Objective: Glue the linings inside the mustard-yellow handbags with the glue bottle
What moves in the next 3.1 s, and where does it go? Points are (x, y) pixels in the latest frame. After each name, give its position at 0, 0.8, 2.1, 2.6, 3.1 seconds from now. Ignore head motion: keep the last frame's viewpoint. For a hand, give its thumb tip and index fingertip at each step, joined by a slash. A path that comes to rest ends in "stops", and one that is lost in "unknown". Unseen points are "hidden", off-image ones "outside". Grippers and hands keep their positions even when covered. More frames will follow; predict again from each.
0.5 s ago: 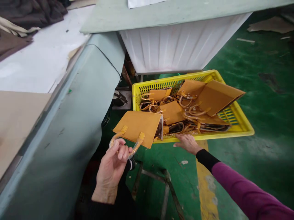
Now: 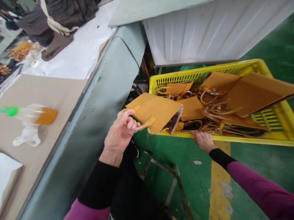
yellow plastic crate: (221, 105) (220, 108) (201, 132) stops
bunch of mustard-yellow handbags: (154, 113) (121, 137) (142, 143) (170, 153) (166, 154)
bunch of mustard-yellow handbags: (255, 95) (255, 95) (255, 95) (258, 135) (281, 147)
left hand: (128, 113)/(133, 113) (100, 124)/(105, 124) (118, 148)/(122, 148) (152, 158)/(157, 165) (150, 157)/(154, 160)
right hand: (193, 138)/(193, 135) (196, 137)/(193, 137) (190, 146)/(193, 142) (205, 146)/(209, 143) (219, 145)/(226, 153)

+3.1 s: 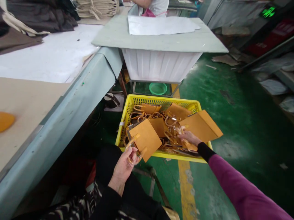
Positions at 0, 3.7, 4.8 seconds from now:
bunch of mustard-yellow handbags: (145, 139) (116, 121) (115, 129)
bunch of mustard-yellow handbags: (201, 127) (177, 111) (185, 128)
left hand: (132, 148)/(136, 150) (105, 133)/(104, 133) unknown

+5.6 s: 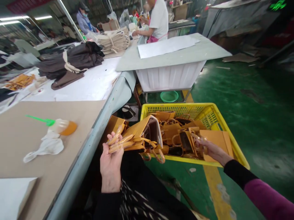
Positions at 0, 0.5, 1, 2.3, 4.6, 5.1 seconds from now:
bunch of mustard-yellow handbags: (136, 137) (157, 147) (179, 159) (128, 182) hidden hidden
bunch of mustard-yellow handbags: (207, 144) (219, 146) hidden (200, 165) hidden outside
left hand: (105, 147)/(107, 138) (119, 111)/(132, 102) (142, 110)/(159, 110) (119, 119)/(127, 122) unknown
right hand: (195, 141)/(196, 144) (252, 130)/(252, 130) unknown

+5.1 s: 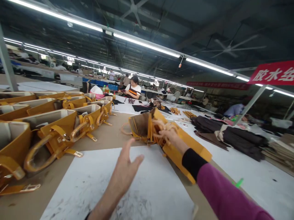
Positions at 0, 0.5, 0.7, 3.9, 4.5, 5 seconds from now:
bunch of mustard-yellow handbags: (184, 150) (181, 154) (182, 156) hidden hidden hidden
left hand: (144, 155)/(136, 142) (137, 142)/(131, 136) (132, 143)/(128, 141) outside outside outside
right hand: (160, 130)/(160, 128) (147, 153)/(146, 147) (165, 173)/(162, 165) unknown

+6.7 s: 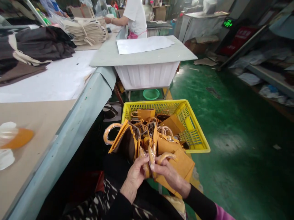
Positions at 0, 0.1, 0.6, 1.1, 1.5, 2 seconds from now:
bunch of mustard-yellow handbags: (152, 152) (151, 150) (140, 150) (129, 149) (128, 142) (125, 144)
left hand: (149, 158)/(151, 156) (146, 156)/(149, 155) (123, 153)/(128, 154) (101, 147)/(106, 141) (129, 155)/(133, 152) (129, 150)/(132, 145)

